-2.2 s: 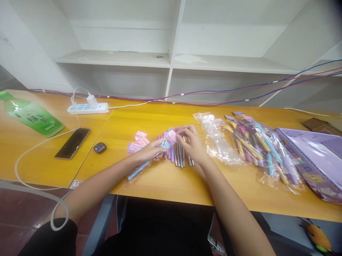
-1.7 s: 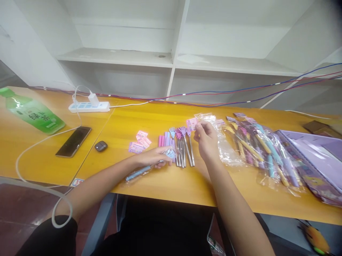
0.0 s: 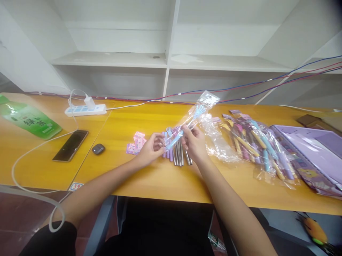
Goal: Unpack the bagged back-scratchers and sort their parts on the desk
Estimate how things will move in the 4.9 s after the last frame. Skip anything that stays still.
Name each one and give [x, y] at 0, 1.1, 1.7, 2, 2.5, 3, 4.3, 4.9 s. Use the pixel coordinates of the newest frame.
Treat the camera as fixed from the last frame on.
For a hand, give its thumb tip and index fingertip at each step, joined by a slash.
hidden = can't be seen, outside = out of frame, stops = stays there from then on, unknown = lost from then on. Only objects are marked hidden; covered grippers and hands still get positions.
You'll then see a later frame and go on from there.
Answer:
blue back-scratcher claw with metal shaft: [193, 118] [196, 123] [198, 127] [199, 127] [195, 128] [183, 147] [181, 147] [187, 133]
blue back-scratcher handle: [174, 140] [174, 135] [174, 134] [174, 135] [170, 132] [154, 134] [155, 136] [160, 133]
clear plastic bag: [191, 119] [196, 121] [202, 124] [202, 125] [201, 124] [309, 100] [213, 129] [220, 136]
left hand: [168, 149]/[164, 140] [163, 143]/[164, 140] [162, 141]/[162, 140] [161, 140]/[164, 140] [158, 135]/[160, 138] [149, 129]/[149, 134] [149, 130]/[147, 133] [153, 131]/[152, 134]
right hand: [183, 125]/[185, 131] [190, 122]/[189, 129] [218, 120]/[210, 127] [218, 120]/[208, 126] [216, 122]/[209, 122] [307, 96]/[287, 109] [202, 135]/[197, 131] [182, 134]/[179, 131]

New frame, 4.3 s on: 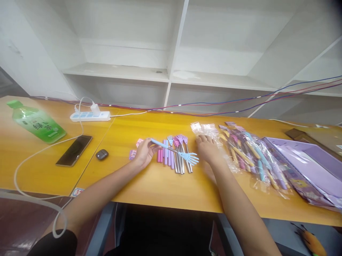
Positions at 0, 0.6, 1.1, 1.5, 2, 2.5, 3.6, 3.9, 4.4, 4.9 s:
blue back-scratcher claw with metal shaft: [183, 155] [189, 142] [185, 142] [184, 144] [191, 147] [200, 146] [201, 145] [207, 146] [224, 133] [184, 146]
blue back-scratcher handle: [158, 143] [163, 141] [168, 149] [167, 151] [172, 156] [177, 164] [176, 162] [175, 166] [163, 161] [162, 155]
clear plastic bag: [212, 139] [217, 146] stops
left hand: [153, 137]/[151, 141] [157, 139]/[156, 142] [165, 153]/[167, 152] [167, 155]/[164, 155] [172, 158]/[171, 162] [181, 160]/[173, 170] [180, 161]/[171, 168] [179, 162]/[170, 170] [173, 154]/[169, 164] [166, 148]/[160, 154]
right hand: [202, 144]/[196, 140] [184, 143]/[181, 140] [178, 143]/[174, 147] [174, 145]/[171, 150] [172, 146]/[176, 162] [182, 150]/[187, 164] [186, 146]/[191, 159] [196, 145]/[201, 156] [216, 129]/[217, 137] [180, 145]/[186, 148]

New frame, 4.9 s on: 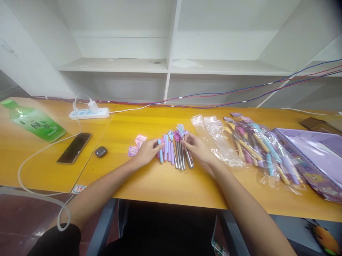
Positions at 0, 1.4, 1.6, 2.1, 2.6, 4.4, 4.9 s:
blue back-scratcher handle: [160, 151] [160, 154] [160, 154] [160, 154] [164, 155] stops
left hand: [164, 143]/[159, 150] [164, 154]/[162, 146] stops
right hand: [179, 140]/[186, 143] [178, 142]/[176, 138] [178, 139]/[179, 135] [181, 143]/[182, 140] [180, 144]/[181, 144] unknown

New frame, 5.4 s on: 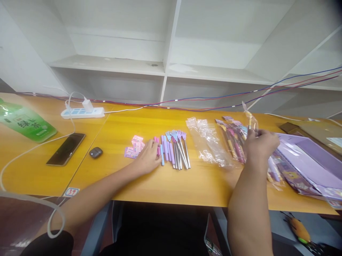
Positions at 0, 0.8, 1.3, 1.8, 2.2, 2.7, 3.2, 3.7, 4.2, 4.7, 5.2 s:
yellow back-scratcher claw with metal shaft: [251, 121] [158, 138] [153, 151] [155, 156] [160, 154] [160, 155] stops
yellow back-scratcher handle: hidden [150, 168] [139, 176] [133, 179] stops
clear plastic bag: [252, 124] [155, 151] [148, 161] [145, 167] [147, 169] [147, 169] [149, 165] stops
pink paper label: [245, 106] [161, 119] [163, 133] [164, 142] [168, 146] stops
left hand: [159, 155]/[161, 149] [159, 140]/[159, 133] [161, 141]/[161, 142] [167, 151]/[167, 143] [168, 154]/[170, 147] [168, 158]/[171, 151] [165, 154]/[169, 152] [164, 153]/[170, 149] [165, 153]/[170, 147] [164, 153]/[170, 145] [166, 153]/[170, 150]
right hand: [249, 131]/[249, 132] [152, 156]/[158, 150] [172, 139]/[173, 143] [168, 144]/[168, 142] [169, 145]/[169, 143] [171, 147]/[172, 147] [177, 142]/[179, 139] [183, 135]/[180, 136] [173, 145]/[175, 133] [175, 140]/[174, 140] [178, 137]/[178, 139]

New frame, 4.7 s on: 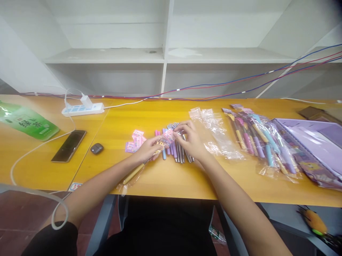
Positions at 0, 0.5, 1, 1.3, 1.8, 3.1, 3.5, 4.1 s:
yellow back-scratcher claw with metal shaft: [158, 149] [157, 150] [157, 150] [158, 150] [158, 150] [146, 142] [167, 129] [192, 125]
yellow back-scratcher handle: [134, 174] [133, 175] [133, 175] [134, 175] [134, 175] [144, 173] [160, 159] [170, 138]
clear plastic bag: [149, 159] [148, 160] [147, 161] [148, 161] [148, 161] [142, 153] [164, 135] [194, 123]
left hand: [164, 147]/[170, 138] [166, 147]/[170, 144] [166, 147]/[171, 140] [166, 148]/[171, 138] [167, 148]/[172, 139] [151, 130]/[153, 132] [162, 138]/[159, 131] [166, 146]/[162, 141]
right hand: [174, 133]/[174, 132] [178, 129]/[178, 131] [175, 136]/[173, 136] [177, 133]/[175, 134] [175, 131]/[175, 135] [161, 143]/[160, 148] [160, 143]/[160, 145] [206, 115]/[189, 119]

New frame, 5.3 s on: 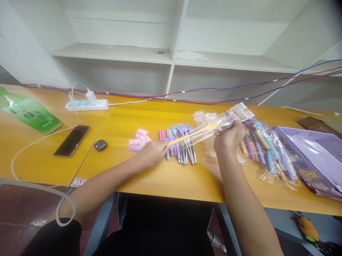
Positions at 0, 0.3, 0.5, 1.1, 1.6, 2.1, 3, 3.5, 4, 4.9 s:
yellow back-scratcher claw with metal shaft: [202, 130] [204, 129] [193, 125] [193, 122] [194, 124] [197, 125] [193, 135] [202, 132] [289, 122] [185, 135]
yellow back-scratcher handle: [177, 140] [177, 138] [173, 134] [173, 134] [174, 136] [174, 140] [172, 142] [180, 148] [179, 164] [169, 143]
clear plastic bag: [221, 123] [248, 124] [248, 130] [219, 136] [222, 137] stops
left hand: [168, 148]/[166, 152] [168, 143]/[164, 151] [164, 138]/[161, 150] [164, 138]/[161, 150] [166, 139]/[162, 151] [171, 147]/[168, 150] [171, 145]/[173, 144] [182, 147]/[174, 155] [184, 161]/[174, 170] [169, 143]/[168, 135]
right hand: [237, 119]/[231, 126] [272, 122]/[263, 122] [273, 117]/[263, 121] [208, 133]/[221, 125] [222, 124]/[225, 114] [187, 130]/[182, 135] [174, 133]/[176, 152] [179, 135]/[185, 152] [274, 112]/[266, 128] [184, 137]/[184, 129]

